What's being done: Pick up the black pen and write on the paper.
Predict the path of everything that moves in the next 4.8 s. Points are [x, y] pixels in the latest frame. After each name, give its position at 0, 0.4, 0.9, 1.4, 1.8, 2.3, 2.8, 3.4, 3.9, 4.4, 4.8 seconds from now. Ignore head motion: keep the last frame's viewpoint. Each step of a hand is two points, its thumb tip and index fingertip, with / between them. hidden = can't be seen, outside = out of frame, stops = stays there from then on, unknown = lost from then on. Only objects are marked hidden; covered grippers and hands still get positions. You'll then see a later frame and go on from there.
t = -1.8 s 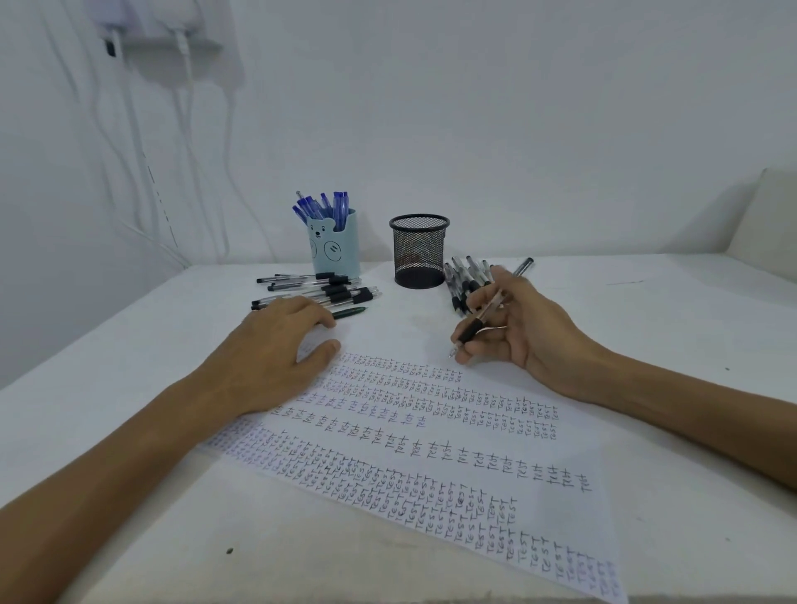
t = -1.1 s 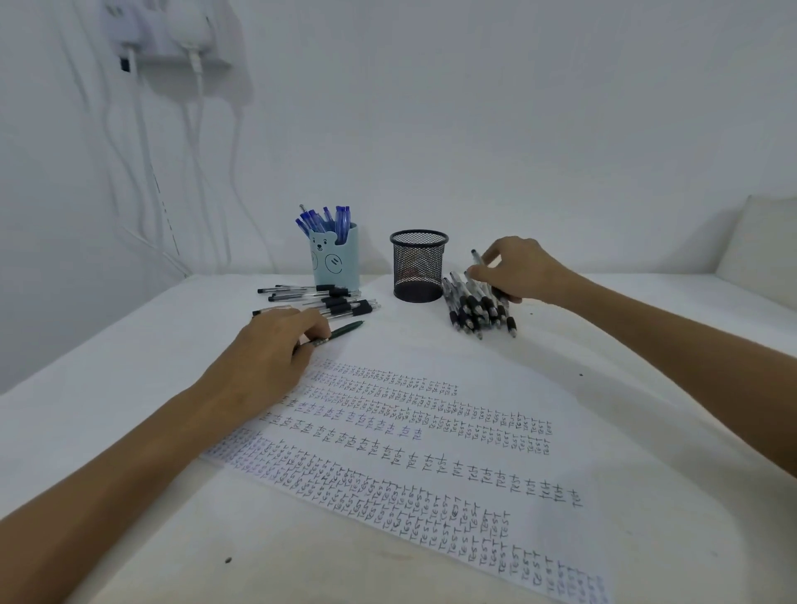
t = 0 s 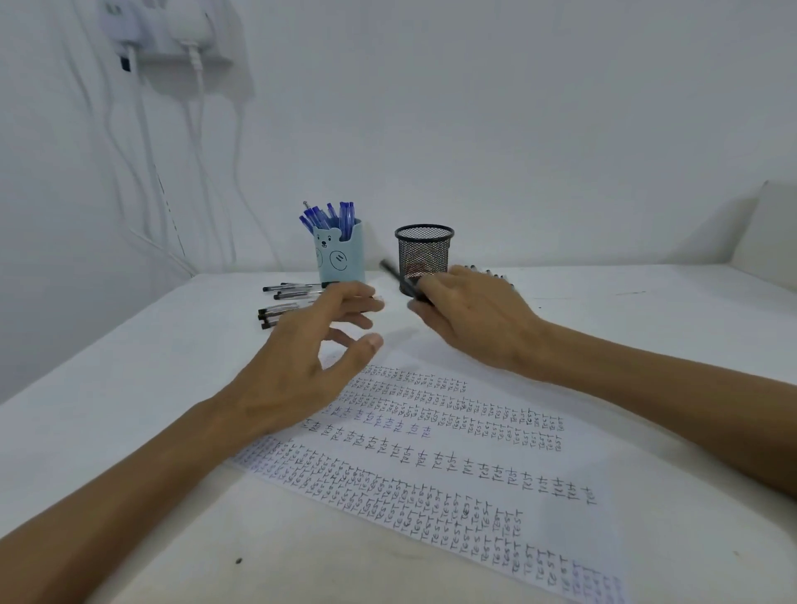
dark green pen: [410, 284] [496, 310] [494, 323] [493, 319] [495, 316] [509, 301] [612, 394] hidden outside hidden hidden
left hand: [379, 336]/[375, 294] [424, 441]/[457, 404] [423, 441]/[454, 402] [422, 442]/[455, 403] [423, 442]/[457, 403] [425, 440]/[456, 401] [528, 411]/[525, 415] outside outside outside outside
right hand: [413, 300]/[427, 299] [462, 343]/[470, 355] [464, 361]/[478, 376] [469, 358]/[476, 369] [473, 356]/[479, 368] [479, 325]/[484, 347] [597, 356]/[587, 414] unknown

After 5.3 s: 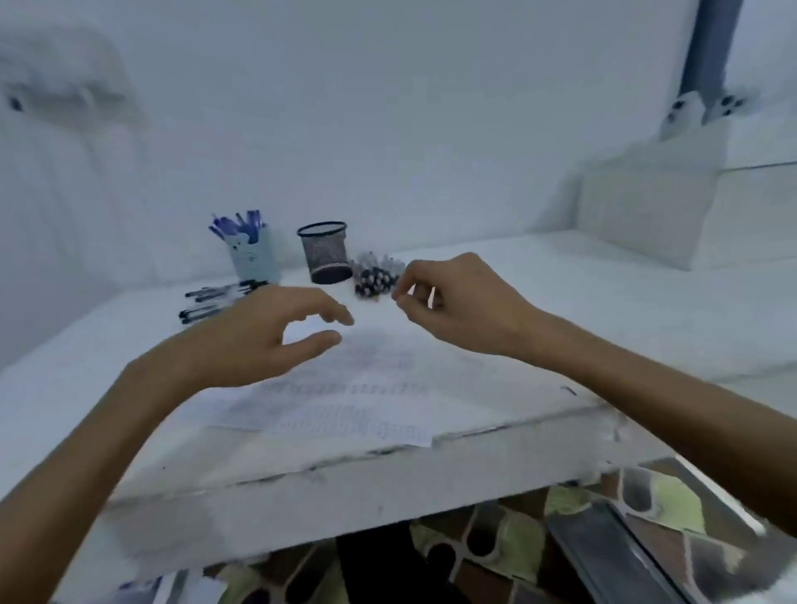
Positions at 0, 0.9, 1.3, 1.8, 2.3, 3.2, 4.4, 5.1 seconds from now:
clear pen with black grip: hidden [234, 301] [247, 256] [292, 245] [325, 274] [326, 286] stops
left hand: [339, 334]/[358, 322] [222, 328]/[234, 330] [234, 328]/[246, 326] [236, 346]/[239, 339] [254, 374]/[277, 332] [250, 363]/[281, 325] [257, 372]/[284, 331] [244, 340]/[264, 330]
right hand: [404, 298]/[402, 302] [231, 302]/[231, 292] [257, 262]/[260, 263] [267, 224]/[299, 266] [294, 287]/[303, 300] [304, 322]/[315, 324] [305, 315]/[316, 321] [298, 284]/[303, 289]

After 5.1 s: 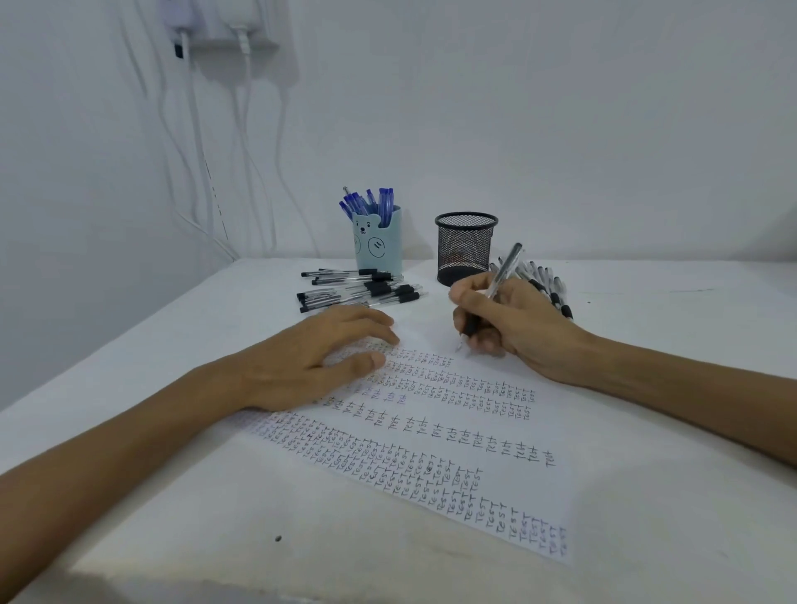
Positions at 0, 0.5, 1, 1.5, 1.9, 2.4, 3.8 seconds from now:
clear pen with black grip: [491, 295] [516, 262] hidden hidden hidden hidden hidden
clear pen with black grip: [376, 298] [376, 298] [376, 298] [376, 298] [373, 297] [437, 263] [489, 297]
left hand: [380, 356]/[401, 344] [365, 350]/[380, 336] [364, 352]/[378, 335] [364, 353]/[379, 335] [364, 354]/[377, 337] [382, 370]/[395, 347] [412, 402]/[439, 353]
right hand: [452, 293]/[455, 300] [484, 258]/[498, 280] [498, 263]/[530, 259] [451, 253]/[462, 255] [383, 292]/[383, 290] [408, 251]/[458, 282] [456, 344]/[462, 351]

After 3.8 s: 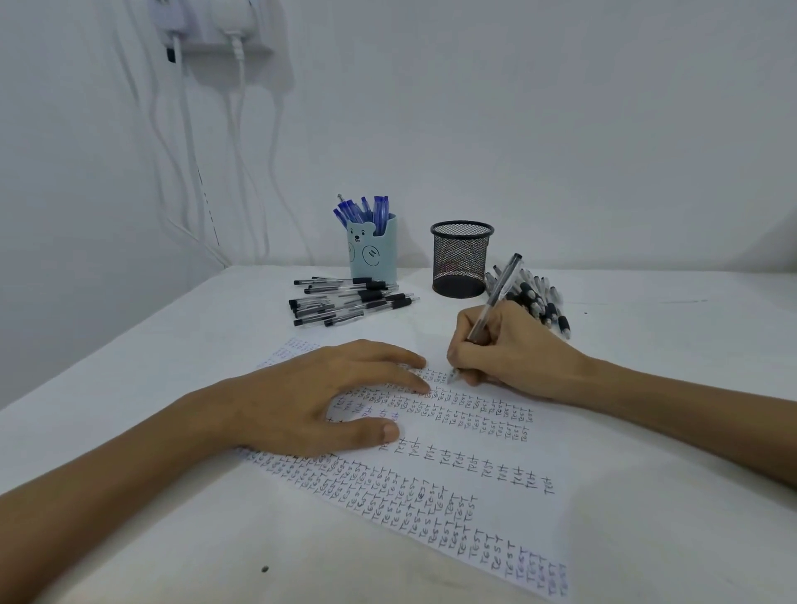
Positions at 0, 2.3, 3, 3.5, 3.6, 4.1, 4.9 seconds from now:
clear pen with black grip: [488, 311] [440, 300] [414, 421] [462, 282] [498, 258] [554, 288] hidden
left hand: [408, 420]/[436, 366] [382, 392]/[412, 371] [354, 360]/[365, 347] [342, 355]/[356, 340] [342, 355]/[356, 339] [343, 357]/[357, 341] [337, 345]/[350, 334]
right hand: [452, 356]/[459, 363] [449, 306]/[452, 316] [409, 416]/[416, 406] [461, 270]/[467, 299] [496, 255]/[498, 275] [556, 274]/[564, 297] [500, 229]/[503, 237]

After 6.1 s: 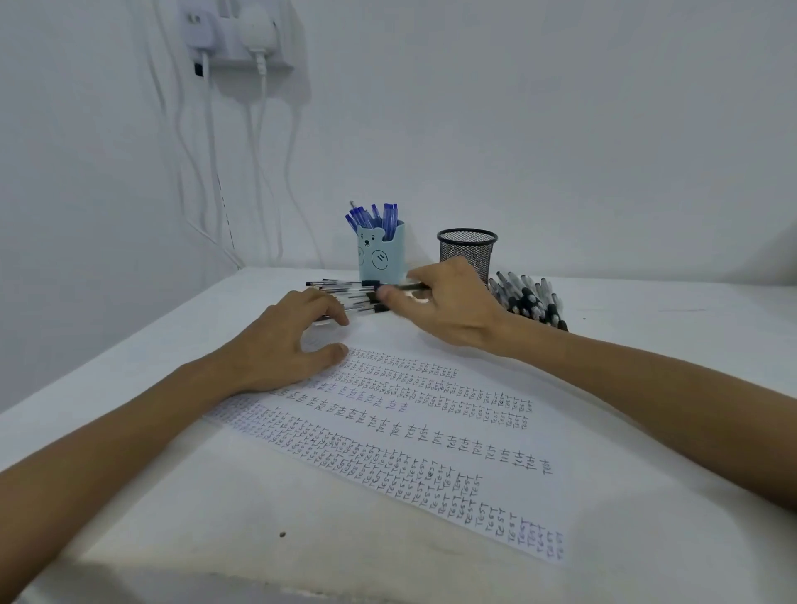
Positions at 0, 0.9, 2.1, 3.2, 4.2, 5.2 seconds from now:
clear pen with black grip: [417, 288] [510, 307] [507, 321] [507, 314] [506, 288] hidden
left hand: [345, 348]/[346, 328] [361, 366]/[354, 337] [361, 364]/[356, 337] stops
right hand: [380, 283]/[424, 309] [459, 338]/[462, 349] [464, 352]/[481, 362] [464, 343]/[480, 356] [487, 257]/[467, 293] [534, 269]/[543, 277]

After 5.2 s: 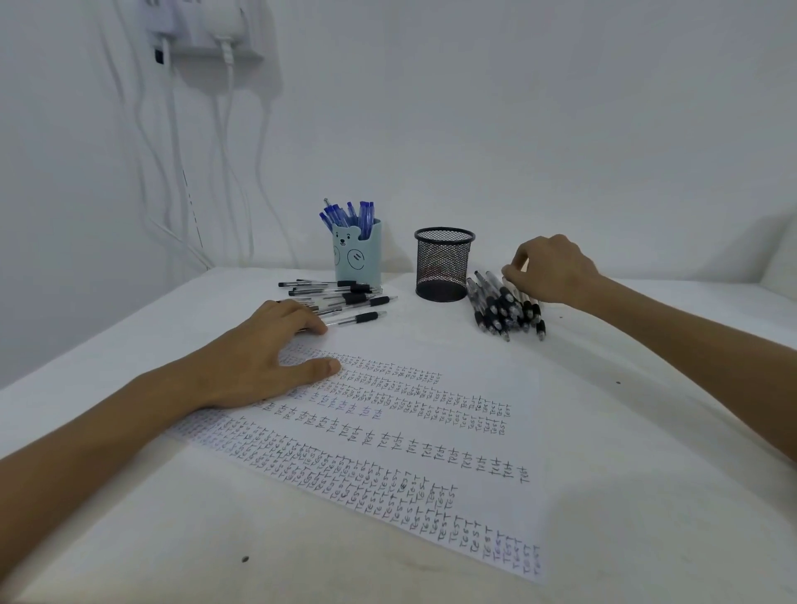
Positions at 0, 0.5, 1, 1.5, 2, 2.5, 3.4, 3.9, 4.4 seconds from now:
clear pen with black grip: [344, 321] [375, 315] [421, 311] [461, 293] [490, 308] [481, 316] [479, 314] [479, 313] [490, 299]
left hand: [332, 363]/[330, 335] [329, 316]/[352, 303] [343, 325]/[361, 317] [370, 417]/[395, 377] [367, 420]/[394, 380] [366, 418]/[393, 381] [366, 419]/[391, 381] [365, 418]/[392, 382] [342, 373]/[356, 358]
right hand: [511, 268]/[520, 276] [386, 314]/[380, 283] [382, 310]/[435, 331] [457, 253]/[425, 305] [444, 341]/[440, 348] [443, 358]/[454, 364] [442, 351]/[455, 361] [443, 347]/[457, 357] [449, 325]/[450, 338]

